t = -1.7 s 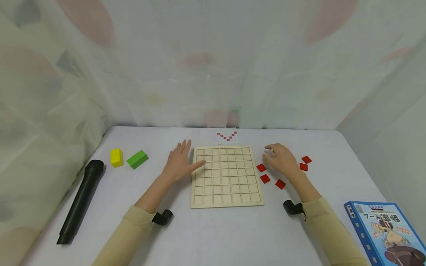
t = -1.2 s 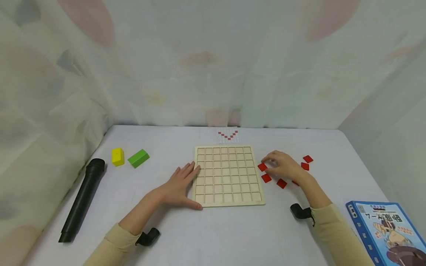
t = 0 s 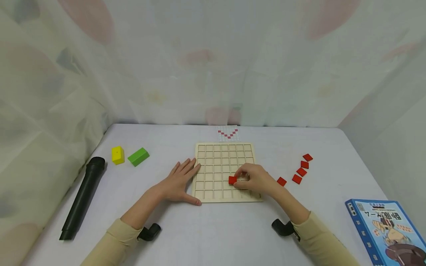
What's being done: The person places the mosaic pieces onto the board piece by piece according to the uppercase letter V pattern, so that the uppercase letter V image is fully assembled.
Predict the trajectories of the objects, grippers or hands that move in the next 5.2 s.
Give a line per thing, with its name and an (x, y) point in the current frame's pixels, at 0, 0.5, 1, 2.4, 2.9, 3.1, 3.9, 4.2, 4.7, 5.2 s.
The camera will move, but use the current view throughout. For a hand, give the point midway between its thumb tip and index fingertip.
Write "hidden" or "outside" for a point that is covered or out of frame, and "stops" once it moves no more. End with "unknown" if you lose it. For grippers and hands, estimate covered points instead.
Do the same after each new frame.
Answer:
red square mosaic tile: (266, 176) (266, 176) (266, 176) (259, 172) (237, 173) (228, 174) (217, 176) stops
right hand: (231, 183) (225, 187) (227, 184) (255, 174) (232, 175) (224, 176) (214, 177) (227, 175) (265, 178) (272, 180)

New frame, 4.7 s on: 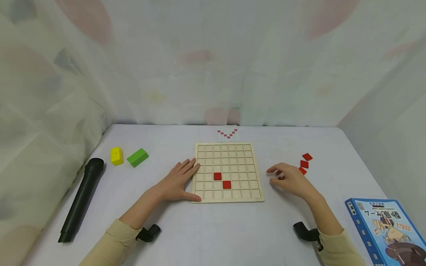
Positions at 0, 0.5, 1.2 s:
red square mosaic tile: (281, 178) (278, 178) (267, 174)

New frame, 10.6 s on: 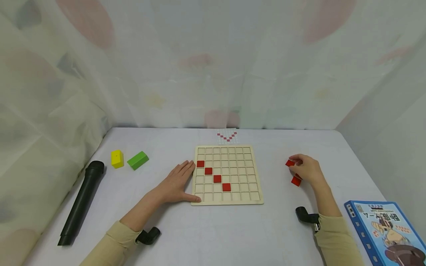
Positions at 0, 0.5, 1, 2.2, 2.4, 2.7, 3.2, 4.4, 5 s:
red square mosaic tile: (290, 163) (287, 163) (281, 162) (240, 174) (236, 177) stops
red square mosaic tile: (298, 176) (298, 176) (298, 176) (298, 176) (298, 176) (298, 176) (298, 176) (288, 169) (282, 170)
right hand: (286, 163) (285, 163) (279, 162) (236, 175) (232, 178) (230, 179) (255, 165) (285, 171) (279, 171)

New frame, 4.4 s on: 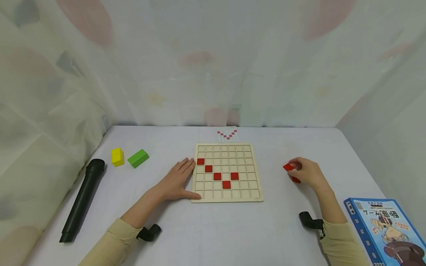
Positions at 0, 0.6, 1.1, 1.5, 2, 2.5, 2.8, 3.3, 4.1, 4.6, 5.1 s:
red square mosaic tile: (288, 167) (282, 167) (265, 167) (249, 168) (243, 168) stops
red square mosaic tile: (296, 180) (296, 180) (296, 180) (296, 180) (296, 180) (296, 180) (296, 180) (296, 180) (288, 172) (281, 170) (265, 166)
right hand: (285, 169) (279, 169) (262, 168) (246, 169) (239, 168) (243, 167) (259, 166) (285, 175) (284, 173) (279, 170) (262, 166)

